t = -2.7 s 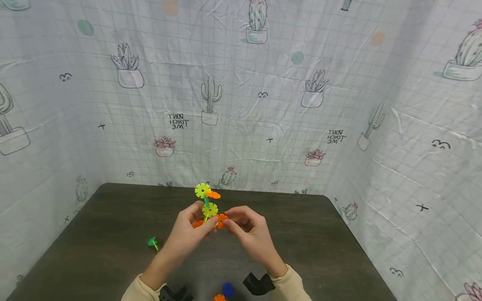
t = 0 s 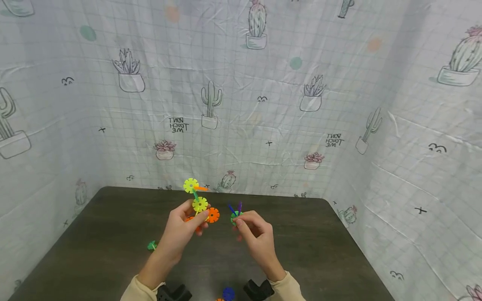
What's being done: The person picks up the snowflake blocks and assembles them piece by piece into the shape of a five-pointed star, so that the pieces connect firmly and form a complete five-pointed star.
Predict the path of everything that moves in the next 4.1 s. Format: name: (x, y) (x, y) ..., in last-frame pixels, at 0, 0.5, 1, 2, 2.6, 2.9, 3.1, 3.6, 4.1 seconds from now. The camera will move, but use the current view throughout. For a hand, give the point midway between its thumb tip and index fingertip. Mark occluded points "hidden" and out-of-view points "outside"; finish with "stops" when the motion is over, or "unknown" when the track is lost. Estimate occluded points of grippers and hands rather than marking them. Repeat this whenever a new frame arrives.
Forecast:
yellow, orange and green snowflake block assembly: (200, 204) (204, 205) (205, 206) (207, 213) (206, 213) (207, 215) (209, 213) (215, 205) (216, 199)
green, blue and purple snowflake block piece: (236, 214) (232, 224) (232, 224) (236, 226) (235, 226) (235, 228) (236, 226) (240, 221) (241, 219)
left hand: (219, 209) (222, 209) (223, 210) (226, 219) (227, 220) (226, 219) (227, 218) (230, 213) (237, 223)
right hand: (243, 220) (243, 233) (243, 234) (246, 225) (244, 226) (243, 228) (245, 226) (250, 221) (251, 217)

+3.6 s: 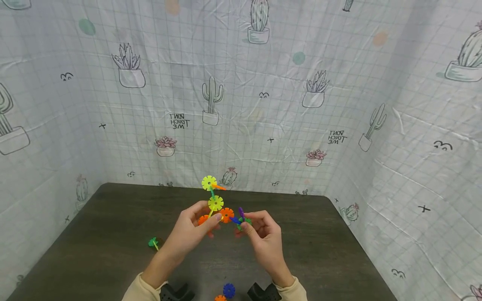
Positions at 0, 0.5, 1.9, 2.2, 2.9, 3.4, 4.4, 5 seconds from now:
yellow, orange and green snowflake block assembly: (215, 203) (216, 197) (210, 196) (203, 190) (209, 189) (213, 188) (219, 193) (220, 193)
green, blue and purple snowflake block piece: (241, 219) (242, 216) (225, 224) (216, 221) (214, 222) (218, 222) (224, 226) (220, 225)
single blue snowflake block: (229, 290) (229, 290) (229, 290) (229, 290) (227, 289) (240, 218) (232, 211) (230, 213)
left hand: (230, 211) (238, 221) (231, 217) (223, 212) (225, 208) (229, 211) (235, 217) (233, 216)
right hand: (251, 219) (252, 215) (241, 226) (231, 263) (236, 282) (249, 216) (246, 209) (244, 211)

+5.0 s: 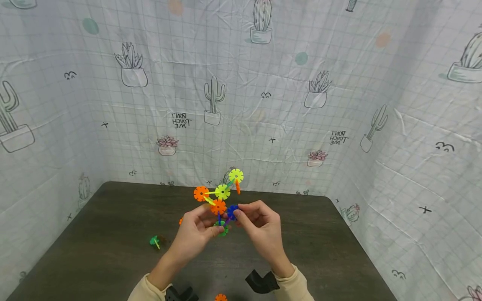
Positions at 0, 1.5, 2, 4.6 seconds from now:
yellow, orange and green snowflake block assembly: (222, 192) (225, 198) (216, 205) (206, 190)
green, blue and purple snowflake block piece: (222, 225) (210, 224) hidden (183, 215)
single blue snowflake block: (233, 212) (228, 220) (211, 230) (206, 213)
left hand: (235, 216) (227, 214) (221, 212) (214, 203)
right hand: (246, 211) (253, 192) (246, 204) (202, 224)

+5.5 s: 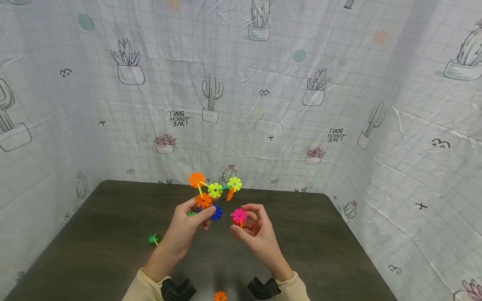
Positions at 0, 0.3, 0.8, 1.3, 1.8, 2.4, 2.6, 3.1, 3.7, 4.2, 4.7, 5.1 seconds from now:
yellow, orange and green snowflake block assembly: (215, 191) (216, 190) (217, 190) (217, 191) (219, 190) (218, 192) (219, 194) (221, 193) (221, 193) (228, 193) (228, 194) (222, 191)
green, blue and purple snowflake block piece: (193, 214) (194, 214) (195, 215) (195, 216) (196, 213) (197, 214) (197, 216) (198, 215) (200, 216) (204, 216) (203, 215) (198, 212)
pink and orange snowflake block piece: (240, 218) (237, 221) (233, 226) (234, 220) (236, 217) (234, 219) (235, 221) (235, 223) (236, 222) (236, 222) (236, 224) (231, 222)
left hand: (224, 205) (226, 204) (227, 203) (227, 204) (229, 201) (227, 205) (228, 206) (230, 205) (229, 207) (232, 209) (233, 210) (227, 207)
right hand: (244, 216) (240, 218) (234, 220) (237, 218) (249, 209) (243, 215) (243, 217) (244, 219) (246, 219) (248, 219) (247, 223) (235, 273)

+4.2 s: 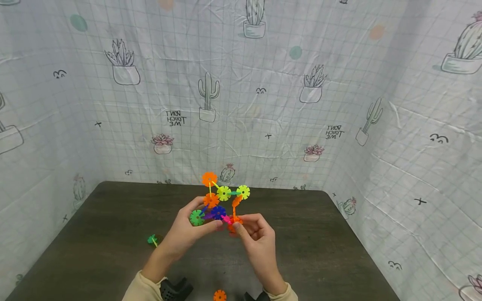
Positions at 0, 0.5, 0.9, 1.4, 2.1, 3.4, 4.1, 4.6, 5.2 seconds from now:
yellow, orange and green snowflake block assembly: (224, 193) (224, 195) (218, 192) (219, 190) (222, 194) (232, 192) (231, 197) (233, 193) (235, 194)
green, blue and purple snowflake block piece: (200, 217) (199, 216) (194, 213) (194, 212) (194, 214) (201, 208) (201, 209) (201, 199) (204, 193)
pink and orange snowflake block piece: (233, 222) (232, 224) (228, 223) (229, 222) (228, 226) (232, 227) (232, 230) (227, 227) (220, 227)
single orange snowflake block: (220, 296) (220, 296) (220, 296) (219, 296) hidden (243, 210) (244, 212) (240, 207) (237, 211)
left hand: (228, 210) (229, 210) (223, 207) (224, 206) (224, 209) (228, 205) (227, 205) (225, 198) (226, 193)
right hand: (244, 219) (243, 224) (233, 273) (224, 293) unknown

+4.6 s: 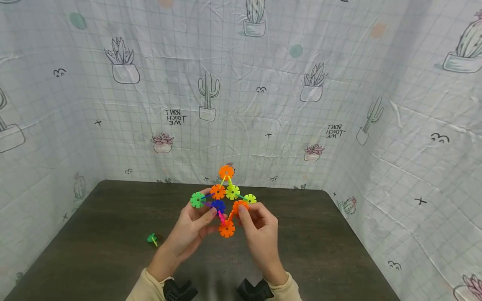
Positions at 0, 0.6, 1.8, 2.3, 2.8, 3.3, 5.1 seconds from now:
yellow, orange and green snowflake block assembly: (233, 192) (235, 194) (227, 204) (227, 205) (220, 201) (210, 198) (221, 199)
green, blue and purple snowflake block piece: (200, 199) (204, 192) (197, 193) (196, 192) (187, 191) (177, 193) (187, 189)
single blue snowflake block: (218, 207) (220, 204) (209, 210) (208, 210) (199, 208) (186, 207) (196, 202)
pink and orange snowflake block piece: (227, 227) (220, 226) (204, 234) (202, 232) (193, 231) (183, 233) (193, 230)
single orange snowflake block: (240, 207) (237, 211) (221, 221) (223, 221) (214, 219) (201, 221) (211, 218)
left hand: (225, 197) (226, 193) (214, 195) (213, 194) (204, 193) (203, 195) (215, 190)
right hand: (246, 208) (245, 214) (230, 223) (241, 227) (240, 214) (235, 212) unknown

